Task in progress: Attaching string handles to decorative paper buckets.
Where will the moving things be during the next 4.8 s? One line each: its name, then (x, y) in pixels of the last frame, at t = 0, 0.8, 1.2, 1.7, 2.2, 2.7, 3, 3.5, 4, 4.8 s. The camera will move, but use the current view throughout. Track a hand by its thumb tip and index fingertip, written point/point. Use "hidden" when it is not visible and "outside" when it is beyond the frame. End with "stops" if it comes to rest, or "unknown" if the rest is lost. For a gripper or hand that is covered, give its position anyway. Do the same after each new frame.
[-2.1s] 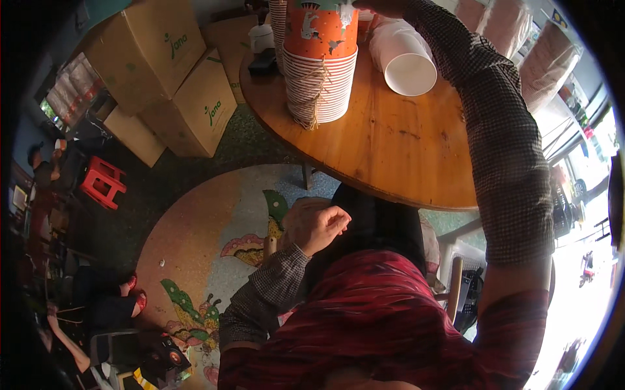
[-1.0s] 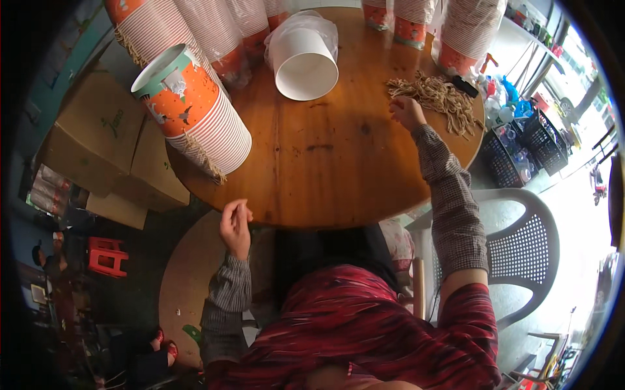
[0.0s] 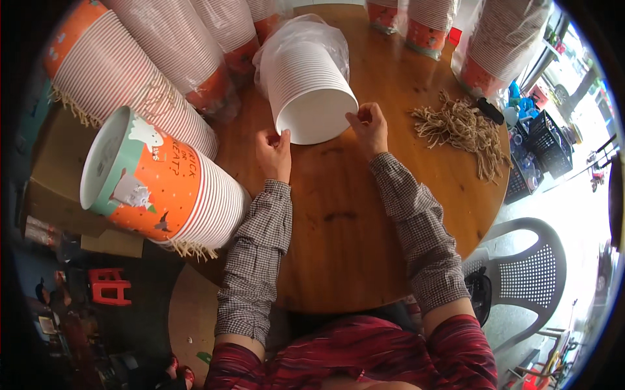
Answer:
orange Halloween paper bucket: (314, 109) (309, 120) (305, 142) (305, 163) (311, 165) stops
tan twine string: hidden hidden hidden hidden hidden (446, 145) (424, 173) (417, 181) (412, 191) (411, 184)
left hand: (289, 129)/(278, 132) (281, 152)/(272, 142) (280, 172)/(277, 164) (282, 200)/(267, 185) (312, 215)/(307, 196) (345, 216)/(346, 207) (357, 201)/(376, 213) (366, 205)/(371, 224) (365, 215)/(361, 219) (361, 212)/(358, 210)
right hand: (351, 113)/(361, 111) (349, 140)/(346, 109) (372, 165)/(367, 138) (440, 131)/(441, 128) (439, 133)/(438, 132) (424, 156)/(421, 159) (402, 185)/(397, 188) (388, 196)/(387, 201) (371, 217)/(370, 216) (374, 207)/(375, 203)

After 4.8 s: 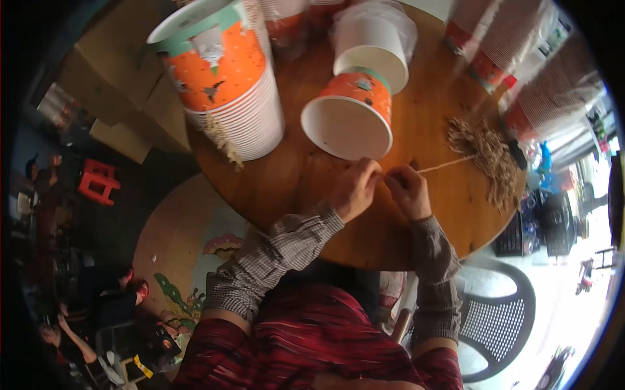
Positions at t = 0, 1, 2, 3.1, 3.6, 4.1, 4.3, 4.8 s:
orange Halloween paper bucket: (350, 114) (355, 97) (354, 103) (372, 99) (368, 100) (365, 99) (363, 98) (354, 95)
tan twine string: (430, 169) (439, 143) (424, 147) (413, 131) (411, 156) stops
left hand: (379, 173)/(377, 169) (367, 137)/(367, 128) (354, 133)/(354, 122) (349, 124)/(354, 111) (348, 127)/(351, 117) (357, 132)/(356, 120) (360, 135)/(360, 117) (355, 135)/(357, 124)
right hand: (390, 176)/(392, 174) (403, 129)/(401, 128) (380, 137)/(379, 137) (369, 127)/(370, 126) (364, 134)/(367, 133) (369, 131)/(369, 133) (368, 132)/(368, 133) (361, 134)/(366, 128)

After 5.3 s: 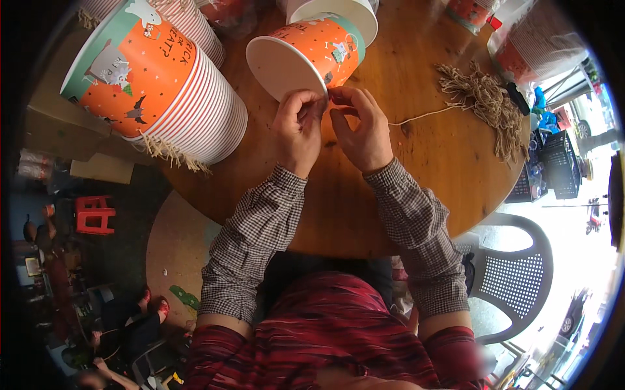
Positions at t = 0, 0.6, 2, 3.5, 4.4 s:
orange Halloween paper bucket: (305, 60) (295, 78) (326, 314) (330, 311) (332, 314)
tan twine string: (400, 123) (406, 116) (384, 286) (393, 307) (395, 312)
left hand: (324, 101)/(322, 98) (346, 131)/(346, 125) (382, 312)/(382, 310) (390, 305)/(393, 304) (392, 310)/(395, 309)
right hand: (335, 112)/(337, 93) (342, 127)/(344, 105) (384, 320)/(386, 308) (399, 311)/(401, 306) (416, 314)/(419, 300)

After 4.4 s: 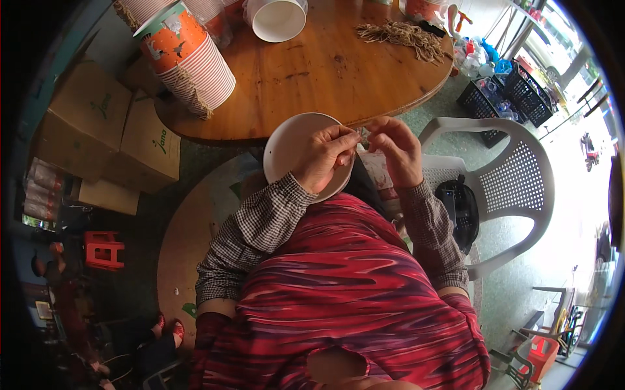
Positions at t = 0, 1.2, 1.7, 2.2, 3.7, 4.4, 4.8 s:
tan twine string: (362, 140) (357, 161) (363, 168) (360, 168) (358, 169) (364, 170) (365, 171)
right hand: (379, 132)/(376, 123) (362, 148)/(368, 130) (368, 135)/(370, 128) (360, 145)/(358, 144) (360, 150)/(361, 145) (377, 140)/(370, 139) (367, 150)/(368, 141)

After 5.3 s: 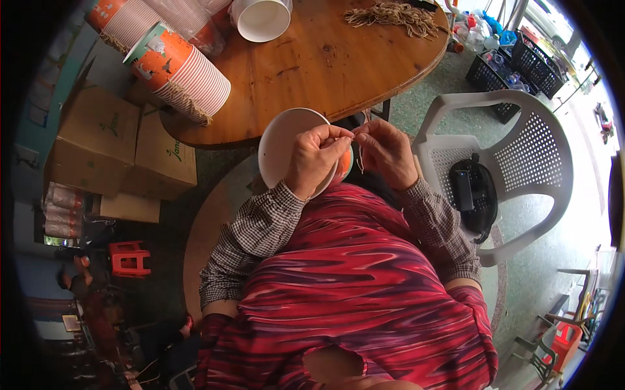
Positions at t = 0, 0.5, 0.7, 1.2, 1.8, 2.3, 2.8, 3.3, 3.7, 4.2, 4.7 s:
orange Halloween paper bucket: (304, 152) (333, 156) (353, 158) (258, 168) (279, 172) (319, 162) (281, 150) (311, 160) (306, 156) (288, 165) (299, 164)
tan twine string: (360, 156) (363, 140) (359, 137) (326, 163) (335, 174) (345, 151) (324, 209) (340, 217) (343, 209) (310, 199) (334, 179)
left hand: (349, 137)/(352, 139) (353, 139)/(352, 140) (347, 138)/(346, 138) (324, 154)/(327, 143) (333, 154)/(330, 149) (324, 165)/(321, 161) (298, 189)/(301, 183) (318, 206)/(320, 203) (324, 197)/(323, 194) (310, 194)/(309, 182) (307, 188)/(308, 187)
right hand: (362, 136)/(360, 136) (374, 136)/(375, 139) (371, 133)/(372, 137) (333, 145)/(334, 146) (337, 145)/(337, 134) (372, 125)/(370, 111) (363, 220)/(347, 224) (366, 219)/(345, 226) (359, 226)/(355, 227) (304, 149)/(294, 149) (365, 136)/(360, 124)

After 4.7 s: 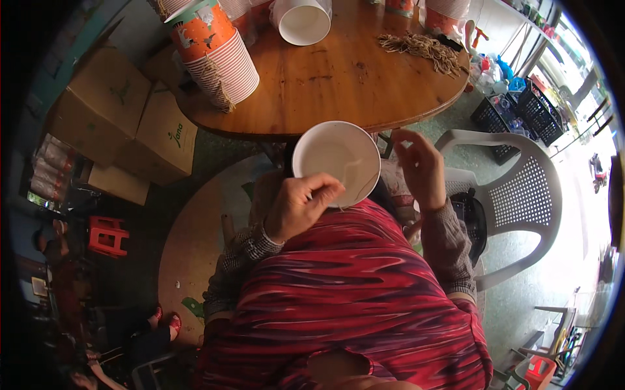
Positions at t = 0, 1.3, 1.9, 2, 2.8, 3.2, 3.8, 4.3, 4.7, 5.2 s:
orange Halloween paper bucket: (336, 164) (351, 170) (351, 170) (352, 168) (337, 180) (321, 156) (322, 159) (324, 157) (328, 159) (345, 154)
tan twine string: (363, 185) (346, 193) (376, 177) (405, 147) (347, 155) (346, 192) (332, 174) (333, 175) (331, 176) (326, 189)
left hand: (339, 188)/(338, 188) (345, 181)/(338, 189) (345, 177)/(334, 160) (335, 162)/(318, 135) (304, 140)/(309, 123) (335, 187)/(322, 168) (325, 193)/(315, 168) (331, 190)/(322, 163) (320, 180)/(326, 171) (328, 176)/(333, 172)
right hand: (397, 151)/(393, 139) (354, 192)/(354, 194) (395, 153)/(392, 155) (442, 119)/(438, 119) (361, 151)/(359, 155) (346, 162)/(345, 164) (346, 175)/(348, 173) (344, 178)/(346, 172) (344, 179)/(345, 170) (337, 185)/(321, 170)

